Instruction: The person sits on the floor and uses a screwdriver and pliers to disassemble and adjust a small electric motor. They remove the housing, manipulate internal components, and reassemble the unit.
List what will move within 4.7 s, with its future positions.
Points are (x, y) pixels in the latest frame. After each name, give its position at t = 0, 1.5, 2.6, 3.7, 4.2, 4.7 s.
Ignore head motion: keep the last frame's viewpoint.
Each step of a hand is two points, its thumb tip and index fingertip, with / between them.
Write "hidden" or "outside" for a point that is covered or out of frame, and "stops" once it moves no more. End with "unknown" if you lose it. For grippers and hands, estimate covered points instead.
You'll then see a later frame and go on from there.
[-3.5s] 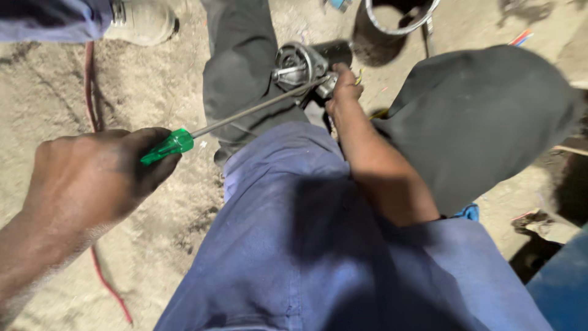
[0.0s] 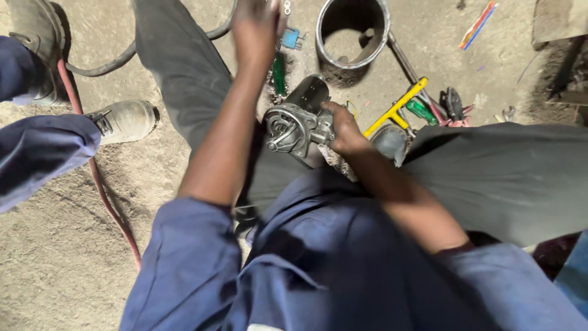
metal starter motor: (299, 121) (290, 106) (277, 101) (271, 80) (277, 82) (268, 88)
right hand: (321, 95)/(313, 99) (346, 92)/(351, 57) (300, 123)/(304, 92) (277, 86)/(270, 45) unknown

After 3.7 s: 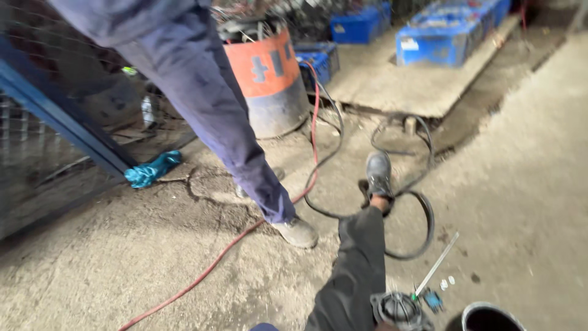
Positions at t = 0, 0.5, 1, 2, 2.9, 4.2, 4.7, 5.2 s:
metal starter motor: (401, 312) (401, 318) (397, 312) outside outside outside outside outside
left hand: (413, 322)/(418, 311) outside (417, 323)/(414, 318) outside (412, 318)/(401, 304) unknown

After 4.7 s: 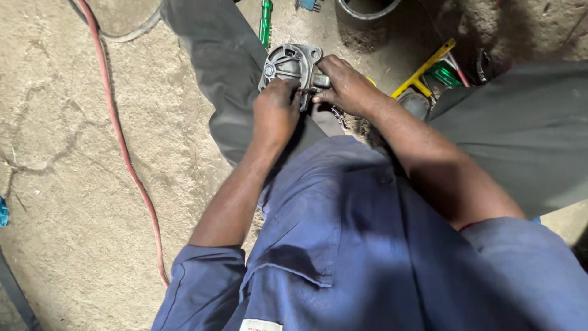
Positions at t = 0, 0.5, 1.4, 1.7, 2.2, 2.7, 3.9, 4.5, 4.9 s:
left hand: (299, 93)/(297, 82) (304, 86)/(302, 79) (311, 95)/(301, 86) (299, 91)/(297, 89) (307, 85)/(302, 80) (305, 82)/(293, 86) (307, 83)/(295, 85) (303, 91)/(298, 87) (305, 80)/(286, 92)
right hand: (315, 103)/(319, 67) (312, 100)/(315, 67) (308, 98)/(314, 68) (310, 96)/(313, 64) (309, 95)/(308, 77) (310, 97)/(307, 79) stops

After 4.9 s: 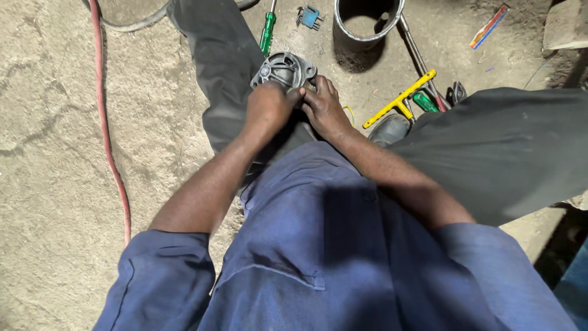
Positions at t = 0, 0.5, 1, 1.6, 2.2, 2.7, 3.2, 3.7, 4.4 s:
metal starter motor: (285, 74) (285, 74) (285, 75) (285, 76) (284, 74) (285, 73) (289, 77) (281, 88) (277, 93)
left hand: (301, 91)/(281, 100) (305, 99)/(292, 96) (299, 100)/(281, 98) (301, 100)/(285, 104) (290, 95)/(271, 103) (296, 98)/(289, 95) (300, 97)/(286, 98) (291, 108)/(281, 104) (284, 113)/(283, 120)
right hand: (301, 108)/(299, 93) (309, 106)/(299, 89) (304, 108)/(298, 92) (308, 109)/(296, 91) (296, 108)/(295, 92) (301, 107)/(299, 94) (300, 115)/(316, 87) (302, 119)/(304, 95) (302, 120)/(302, 96)

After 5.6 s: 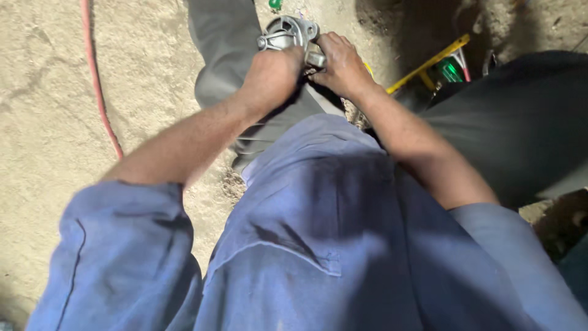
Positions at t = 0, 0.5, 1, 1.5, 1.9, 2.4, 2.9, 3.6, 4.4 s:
metal starter motor: (294, 40) (293, 44) (291, 47) (290, 49) (285, 49) (286, 51) (304, 49) (307, 37) (307, 38)
pink-handled pliers: (492, 63) (492, 63) (492, 63) (492, 63) (492, 63) (492, 63) (422, 65) (284, 70) (312, 65)
left hand: (298, 66)/(296, 62) (298, 62)/(290, 64) (299, 68)/(297, 75) (297, 73)/(294, 74) (289, 78)/(285, 75) (277, 69)/(261, 61) (315, 65)/(310, 69) (320, 61)/(324, 62) (319, 63)/(322, 60)
right hand: (314, 76)/(317, 47) (313, 81)/(317, 47) (311, 84)/(317, 46) (310, 84)/(318, 47) (314, 72)/(316, 35) (531, 129)/(540, 120) (495, 93)/(522, 71) (315, 93)/(332, 70) (347, 87)/(369, 76)

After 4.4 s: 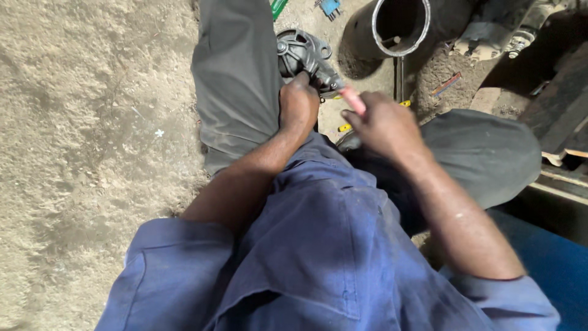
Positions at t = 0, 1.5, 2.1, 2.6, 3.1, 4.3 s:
metal starter motor: (304, 59) (305, 60) (292, 62) (283, 70) (314, 54) (295, 69)
pink-handled pliers: (337, 85) (331, 28) (318, 39) (297, 44) hidden (225, 53)
left hand: (309, 84)/(311, 82) (318, 82)/(317, 80) (320, 81)/(315, 77) (313, 84)/(314, 87) (306, 100)/(302, 89) (278, 98)/(269, 80)
right hand: (346, 113)/(362, 110) (333, 0)/(329, 24) (304, 45)/(284, 30) (290, 53)/(294, 60) unknown

